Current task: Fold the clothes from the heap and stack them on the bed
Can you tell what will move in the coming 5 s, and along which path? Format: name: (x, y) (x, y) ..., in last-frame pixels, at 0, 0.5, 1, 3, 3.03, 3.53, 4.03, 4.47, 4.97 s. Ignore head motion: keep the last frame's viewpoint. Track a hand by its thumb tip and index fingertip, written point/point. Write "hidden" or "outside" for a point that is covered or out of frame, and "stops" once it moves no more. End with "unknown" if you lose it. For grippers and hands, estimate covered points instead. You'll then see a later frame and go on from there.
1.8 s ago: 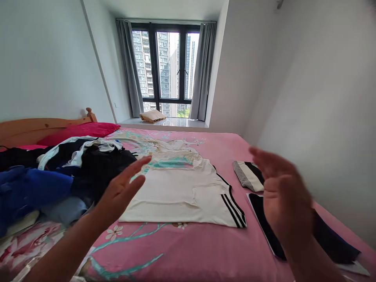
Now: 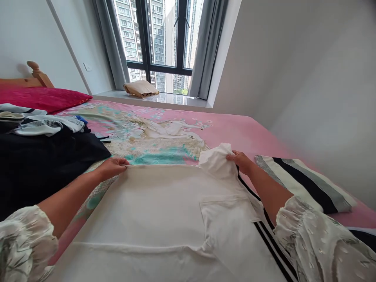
white T-shirt with black stripes: (179, 219) (180, 264) (179, 277) (178, 256) (178, 258) (183, 256) (182, 254) (181, 252) (169, 251)
left hand: (128, 172)/(129, 172) (101, 218)/(106, 215) (87, 229)/(97, 224) (101, 196)/(104, 190) (107, 197)/(112, 189) (157, 209)/(158, 190) (128, 211)/(135, 192) (143, 219)/(149, 198) (182, 263)/(196, 229)
right hand: (225, 157)/(224, 153) (260, 206)/(252, 197) (271, 248)/(260, 236) (205, 224)/(200, 208) (207, 221)/(202, 206) (231, 208)/(228, 201) unknown

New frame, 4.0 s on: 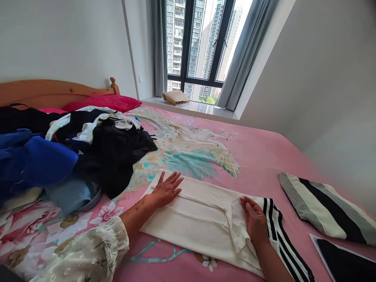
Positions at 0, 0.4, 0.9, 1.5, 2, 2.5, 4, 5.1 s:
white T-shirt with black stripes: (210, 218) (208, 217) (201, 208) (208, 215) (216, 214) (207, 209) (207, 211) (211, 215)
left hand: (175, 185)/(178, 175) (184, 192)/(187, 181) (210, 224)/(222, 207) (249, 248)/(264, 247) (272, 209)/(270, 214) (276, 247)/(284, 244) (234, 212)/(230, 207) (228, 234)/(230, 236)

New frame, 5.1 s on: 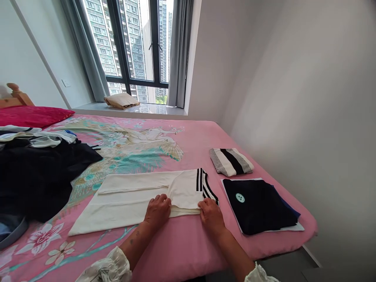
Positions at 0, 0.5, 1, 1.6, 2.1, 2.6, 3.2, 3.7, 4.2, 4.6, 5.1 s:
left hand: (165, 204)/(168, 205) (166, 201)/(169, 201) (166, 208)/(169, 204) (167, 208)/(170, 202) (167, 208)/(173, 201) (167, 207)/(170, 209) (175, 202)/(176, 190) (176, 204)/(175, 191) (176, 205)/(175, 191) (175, 205)/(175, 191) (176, 188)/(178, 180)
right hand: (205, 210)/(199, 207) (199, 207)/(193, 205) (205, 211)/(199, 205) (205, 206)/(200, 203) (204, 202)/(199, 199) (207, 207)/(201, 205) (193, 202)/(197, 191) (205, 195)/(204, 196) (206, 193)/(207, 193) (207, 202)/(206, 203) (182, 185)/(180, 178)

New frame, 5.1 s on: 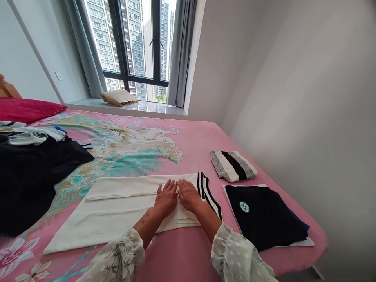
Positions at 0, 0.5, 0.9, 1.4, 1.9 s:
left hand: (175, 195)/(177, 185) (168, 188)/(166, 179) (85, 199)/(79, 195) (59, 250)/(78, 235) (50, 254)/(75, 240)
right hand: (181, 191)/(180, 183) (183, 188)/(187, 179) (183, 191)/(187, 183) (223, 243)/(210, 222) (214, 223)/(204, 216)

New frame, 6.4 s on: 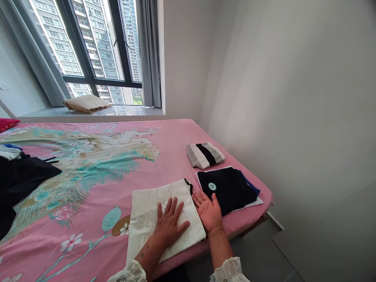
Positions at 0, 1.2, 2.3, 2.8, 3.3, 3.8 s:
white T-shirt with black stripes: (164, 221) (153, 227) stops
left hand: (186, 220)/(182, 202) (123, 215)/(131, 202) (136, 249)/(137, 223) outside/(144, 245) (142, 274)/(145, 243) (142, 213)/(140, 199)

